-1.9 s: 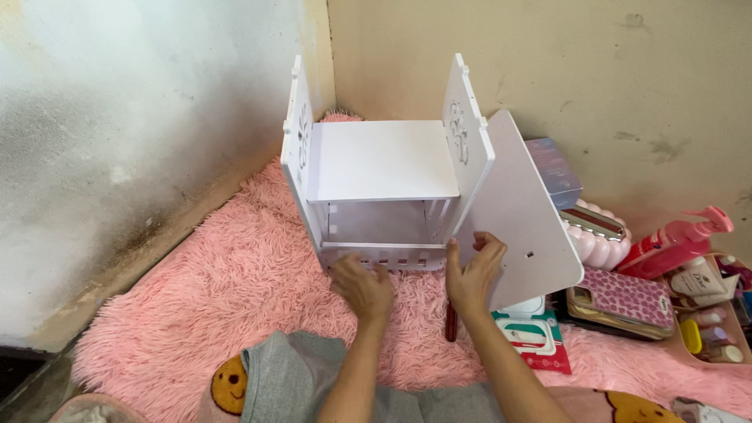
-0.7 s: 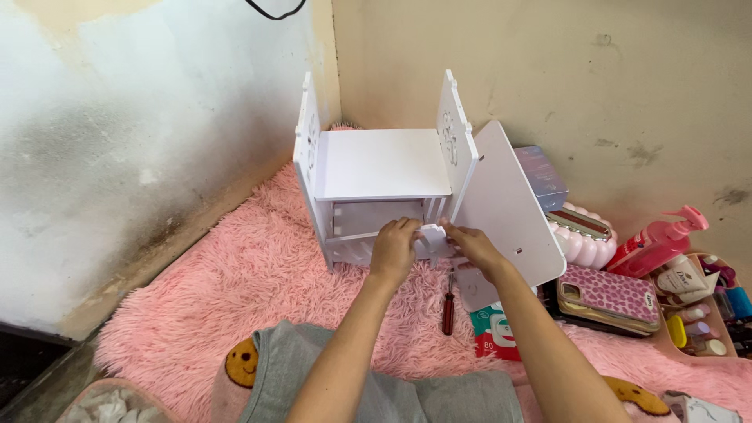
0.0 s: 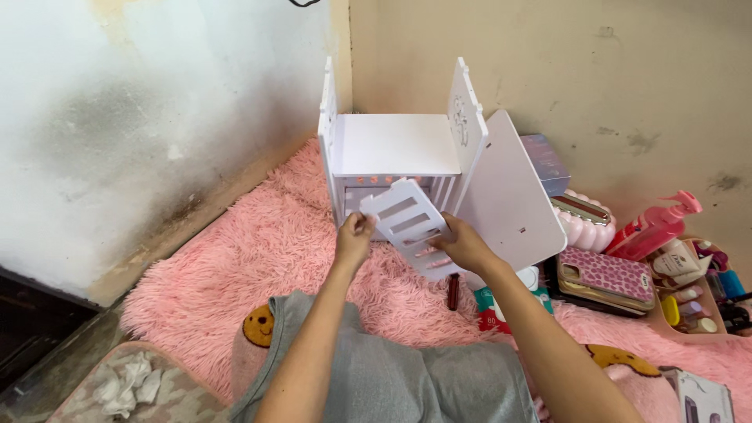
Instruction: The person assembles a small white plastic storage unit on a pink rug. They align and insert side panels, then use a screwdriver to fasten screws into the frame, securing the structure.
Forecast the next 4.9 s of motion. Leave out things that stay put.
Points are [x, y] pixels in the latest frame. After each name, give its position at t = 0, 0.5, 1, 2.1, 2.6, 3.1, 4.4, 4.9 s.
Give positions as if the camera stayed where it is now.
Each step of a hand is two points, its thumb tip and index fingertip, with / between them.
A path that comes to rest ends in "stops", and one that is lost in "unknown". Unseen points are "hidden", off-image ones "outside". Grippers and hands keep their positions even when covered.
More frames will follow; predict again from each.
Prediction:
small white slatted panel: [414, 229] [392, 239] [392, 235] [387, 229] [388, 223] [388, 230] [385, 226] [385, 224]
left hand: [373, 216]/[370, 221] [340, 215]/[322, 207] [341, 210]/[335, 216] [339, 207]/[334, 214] [338, 207]/[336, 215] [338, 206]/[336, 213] [344, 240]/[338, 234] [350, 234]/[338, 233]
right hand: [432, 243]/[428, 224] [404, 241]/[396, 225] [398, 236]/[386, 221] [381, 225]/[386, 224] [378, 218]/[382, 217] [379, 226]/[384, 223] [378, 221]/[382, 217] [378, 221]/[381, 217]

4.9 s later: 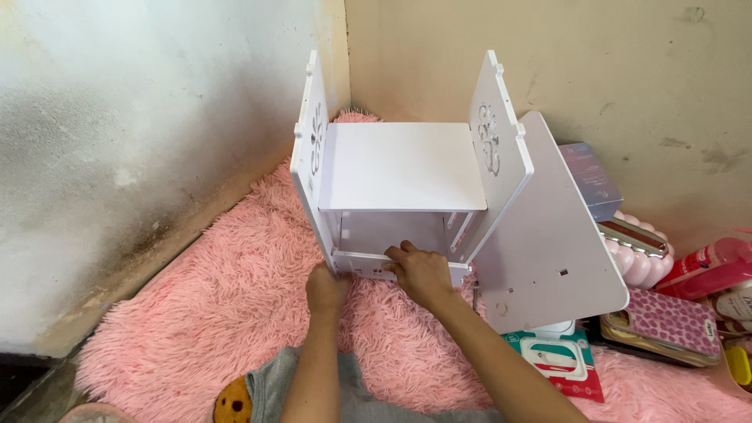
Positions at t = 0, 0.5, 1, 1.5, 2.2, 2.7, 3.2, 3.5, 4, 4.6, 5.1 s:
left hand: [353, 272]/[339, 269] [357, 268]/[340, 268] [358, 267]/[341, 266] [359, 269]/[343, 269] [361, 271]/[343, 269] [354, 263]/[336, 246] [354, 264]/[334, 248] [360, 270]/[342, 275] [358, 272]/[343, 268] stops
right hand: [387, 264]/[390, 257] [387, 266]/[392, 258] [387, 264]/[389, 256] [389, 264]/[392, 256] [393, 266]/[395, 257] [380, 263]/[366, 251] [383, 261]/[364, 251] [378, 261]/[364, 251] [376, 266]/[364, 253] [383, 266]/[366, 252] [381, 268]/[377, 248]

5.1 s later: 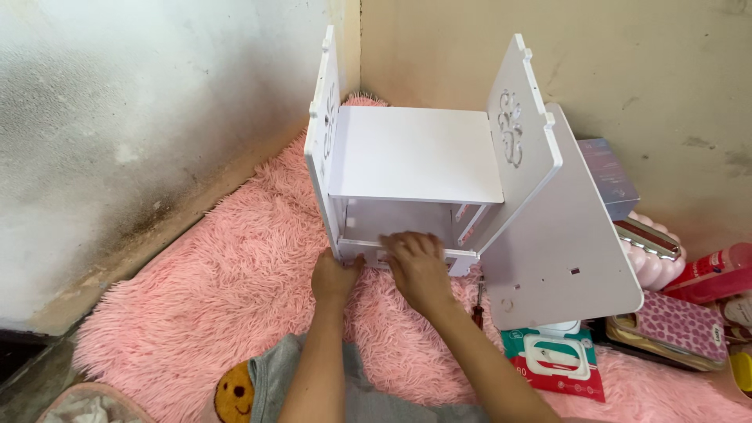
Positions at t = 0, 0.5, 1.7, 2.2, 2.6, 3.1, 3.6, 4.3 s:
white plastic shelf unit: [415, 182] [412, 180] [408, 176] [406, 177] [405, 178] [404, 176] [398, 181] [393, 184]
small white slatted panel: [402, 257] [400, 257] [400, 253] [399, 254] [399, 254] [398, 252] [388, 260] [387, 267]
left hand: [363, 258]/[342, 255] [444, 262]/[435, 238] [456, 256]/[470, 245] [454, 257]/[470, 245] [457, 258]/[470, 246] [455, 262]/[465, 248] [443, 272]/[459, 263] [464, 286]/[445, 261]
right hand: [386, 256]/[383, 236] [470, 248]/[491, 232] [467, 269]/[478, 254] [467, 274]/[477, 257] [467, 272]/[473, 256] [465, 272]/[477, 264] [458, 287]/[469, 270] [482, 316]/[486, 317]

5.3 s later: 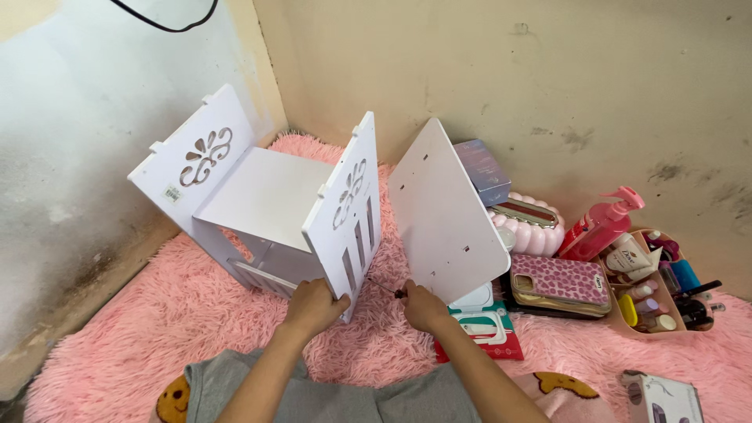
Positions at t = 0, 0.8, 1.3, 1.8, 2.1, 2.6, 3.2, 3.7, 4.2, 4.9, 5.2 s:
red-handled screwdriver: [396, 293] [395, 291] [393, 292] [393, 289] [392, 291] [392, 293] [392, 294] [391, 294] [392, 293] [397, 295] [409, 323]
left hand: [346, 298]/[339, 293] [348, 301]/[342, 289] [346, 300]/[343, 291] [348, 301]/[344, 290] [349, 301]/[344, 290] [350, 301]/[346, 292] [350, 300]/[347, 290] [350, 301]/[347, 290] [351, 301]/[347, 290] [346, 327]/[338, 304] [338, 318]/[340, 302]
right hand: [404, 300]/[408, 294] [402, 301]/[404, 288] [400, 301]/[402, 290] [398, 296]/[401, 290] [396, 297]/[404, 283] [393, 301]/[401, 287] [391, 300]/[400, 290] [393, 300]/[398, 283] [393, 300]/[398, 288] [396, 306]/[400, 287] [349, 320]/[356, 288]

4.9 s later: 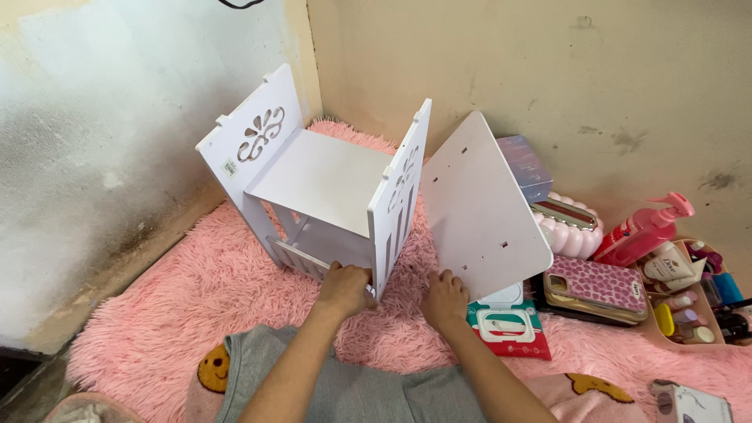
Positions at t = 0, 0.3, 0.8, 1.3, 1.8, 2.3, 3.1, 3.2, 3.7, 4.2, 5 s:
red-handled screwdriver: [428, 284] [441, 313] hidden hidden hidden [435, 306] [427, 288] stops
left hand: [378, 311]/[371, 288] [369, 302]/[372, 286] [372, 302]/[375, 284] [372, 304]/[374, 290] [363, 307]/[366, 283] [384, 285]/[380, 275] stops
right hand: [425, 295]/[430, 277] [381, 304]/[389, 273] [377, 312]/[385, 277] [378, 310]/[386, 277] [383, 305]/[389, 284] [437, 320]/[448, 310] [433, 293]/[439, 286] [432, 292]/[439, 286] [434, 299]/[438, 284] [435, 300]/[435, 285] [424, 297]/[435, 288]

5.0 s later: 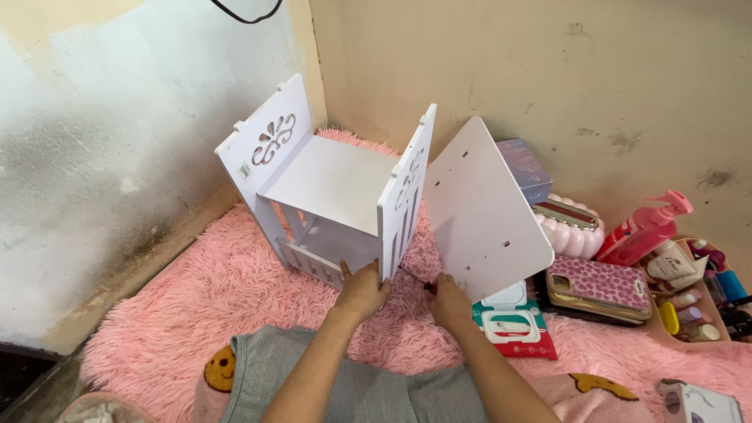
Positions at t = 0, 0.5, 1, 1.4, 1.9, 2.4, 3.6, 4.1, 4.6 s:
right hand: [428, 294]/[438, 286] [429, 296]/[437, 286] [428, 291]/[434, 280] [428, 289]/[436, 283] [431, 287]/[439, 282] [430, 290]/[438, 286] [430, 292]/[434, 279] [435, 298]/[448, 284] [403, 270]/[402, 270]

